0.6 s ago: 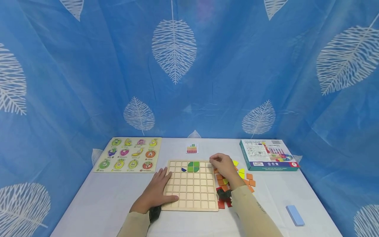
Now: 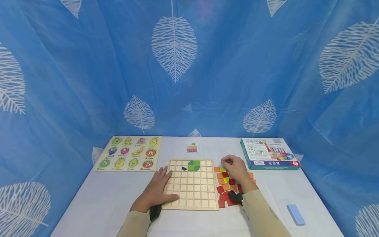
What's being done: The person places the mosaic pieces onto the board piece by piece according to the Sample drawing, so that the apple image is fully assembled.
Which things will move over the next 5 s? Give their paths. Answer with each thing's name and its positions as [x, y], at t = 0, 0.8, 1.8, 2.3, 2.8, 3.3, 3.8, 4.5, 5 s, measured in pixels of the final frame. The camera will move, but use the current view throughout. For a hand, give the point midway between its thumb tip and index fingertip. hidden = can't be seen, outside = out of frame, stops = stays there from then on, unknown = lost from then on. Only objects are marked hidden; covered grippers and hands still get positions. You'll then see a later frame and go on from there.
yellow mosaic tile: [223, 170] [223, 170] [222, 169] [223, 168] [213, 165] [192, 171] [177, 175] [169, 176] [170, 176]
right hand: [223, 162] [224, 169] [223, 172] [223, 170] [212, 167] [192, 172] [178, 176] [171, 178] [171, 176]

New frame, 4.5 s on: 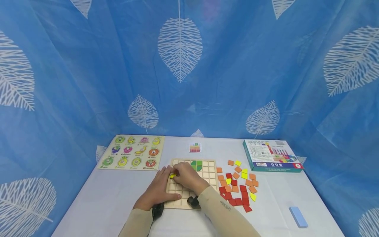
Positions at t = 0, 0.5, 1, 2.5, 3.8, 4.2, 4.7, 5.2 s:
yellow mosaic tile: [238, 163] [238, 163] [238, 163] [238, 163] [238, 162] [238, 163] [237, 161] [224, 160]
right hand: [173, 177] [174, 175] [174, 174] [202, 164] [235, 163] [236, 164] [236, 162] [223, 160]

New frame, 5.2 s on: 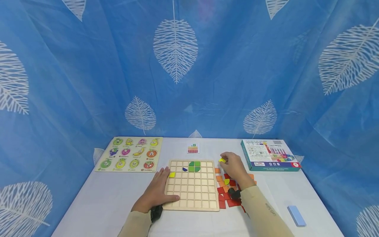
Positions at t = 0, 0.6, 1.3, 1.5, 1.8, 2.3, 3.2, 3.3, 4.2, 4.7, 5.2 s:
yellow mosaic tile: [222, 160] [192, 167] [178, 173] stops
right hand: [221, 160] [191, 167] [177, 174] [177, 175] [177, 175] [178, 174] [222, 163] [227, 165] [228, 183] stops

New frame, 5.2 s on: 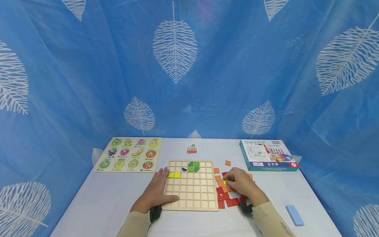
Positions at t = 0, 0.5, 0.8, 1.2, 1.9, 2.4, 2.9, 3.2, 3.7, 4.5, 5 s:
yellow mosaic tile: [224, 182] [227, 180] [228, 179] [228, 179] [227, 178] [225, 176] [225, 176] [223, 174] [211, 172] [195, 176] [187, 176]
right hand: [226, 183] [227, 183] [227, 183] [228, 182] [228, 180] [227, 179] [224, 178] [223, 175] [211, 174] [194, 177] [187, 178]

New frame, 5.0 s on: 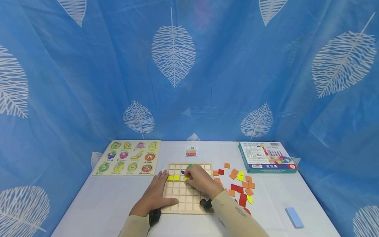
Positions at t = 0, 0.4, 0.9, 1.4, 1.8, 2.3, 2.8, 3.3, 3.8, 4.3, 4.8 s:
right hand: [186, 180] [182, 180] [182, 179] [182, 179] [183, 179] [186, 178] [183, 179] [191, 174] [223, 161] [228, 169] [229, 169]

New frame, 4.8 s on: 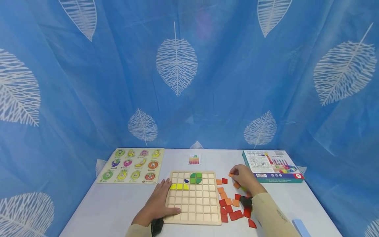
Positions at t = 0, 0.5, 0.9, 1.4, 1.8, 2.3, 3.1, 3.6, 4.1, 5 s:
orange square tile: [232, 174] [231, 174] [228, 173] [210, 174] [194, 180] [178, 190] [172, 192] stops
right hand: [232, 177] [232, 176] [228, 175] [211, 176] [194, 181] [178, 192] [173, 193] [175, 191] [206, 173] [238, 181]

